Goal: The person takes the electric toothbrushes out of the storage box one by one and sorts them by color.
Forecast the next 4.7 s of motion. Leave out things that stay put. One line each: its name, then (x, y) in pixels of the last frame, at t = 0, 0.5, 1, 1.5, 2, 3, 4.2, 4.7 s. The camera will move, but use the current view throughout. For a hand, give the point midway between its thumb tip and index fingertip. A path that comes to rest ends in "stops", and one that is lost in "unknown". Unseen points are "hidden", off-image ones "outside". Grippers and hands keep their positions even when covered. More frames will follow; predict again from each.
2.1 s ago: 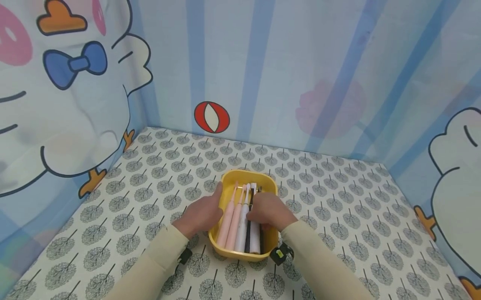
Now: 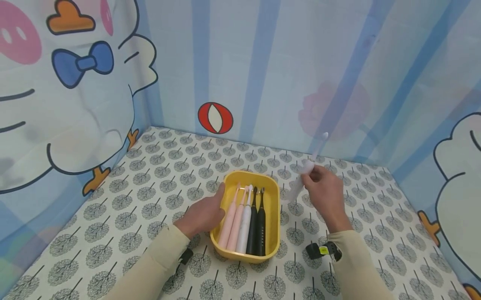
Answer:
white electric toothbrush: (307, 170) (306, 173) (301, 177) (297, 178) (298, 178) (298, 178) stops
right hand: (299, 169) (299, 172) (296, 175) (292, 177) (291, 178) (293, 177) (292, 169) (281, 170)

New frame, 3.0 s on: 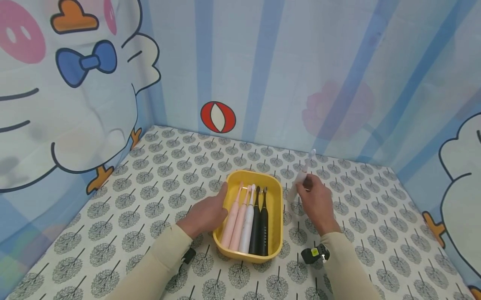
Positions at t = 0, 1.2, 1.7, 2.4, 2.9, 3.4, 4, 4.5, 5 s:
right hand: (296, 177) (295, 169) (284, 169) (263, 177) (254, 203) (248, 209) stops

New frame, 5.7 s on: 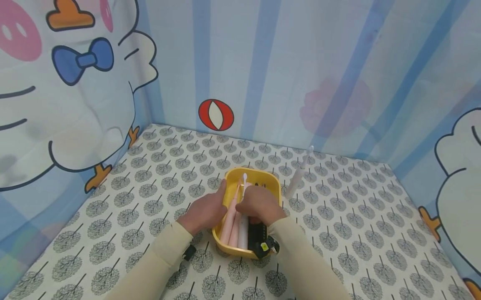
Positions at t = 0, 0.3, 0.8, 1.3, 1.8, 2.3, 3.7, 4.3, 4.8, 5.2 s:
white electric toothbrush: (243, 217) (242, 212) (246, 201) (257, 186) (281, 174) (311, 170) (300, 185) stops
right hand: (242, 205) (242, 202) (246, 193) (257, 179) (279, 169) (306, 167) (297, 182) stops

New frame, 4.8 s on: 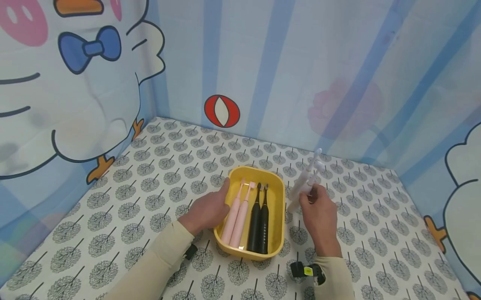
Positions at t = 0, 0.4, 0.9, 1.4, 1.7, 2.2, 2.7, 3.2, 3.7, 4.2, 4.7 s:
right hand: (301, 187) (302, 187) (303, 186) (309, 186) (310, 183) (286, 187) (273, 191) (267, 203) (264, 205) (262, 208) (263, 211)

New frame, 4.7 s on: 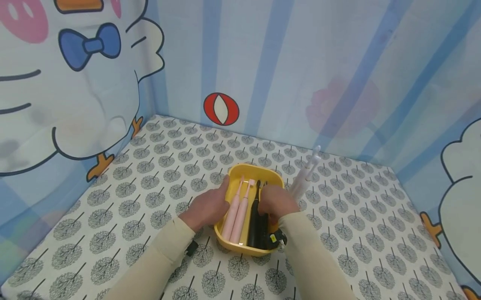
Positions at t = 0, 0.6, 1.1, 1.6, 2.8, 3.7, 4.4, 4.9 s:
black electric toothbrush: (264, 217) (264, 217) (264, 217) (267, 211) (295, 181) (330, 190) (332, 184) (324, 179)
right hand: (263, 208) (260, 208) (260, 205) (262, 200) (286, 179) (319, 186) (323, 180) (318, 175)

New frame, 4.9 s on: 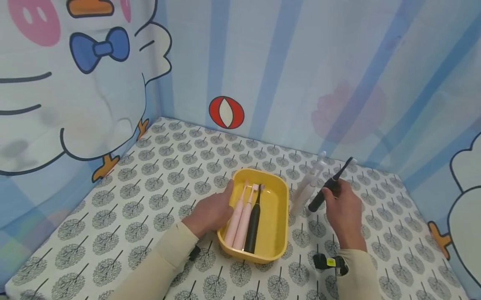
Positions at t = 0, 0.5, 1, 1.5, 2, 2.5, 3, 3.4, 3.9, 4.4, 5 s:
right hand: (323, 181) (319, 178) (318, 179) (319, 180) (320, 180) (329, 184) (334, 184) (330, 185) (315, 188) (300, 187) (281, 189)

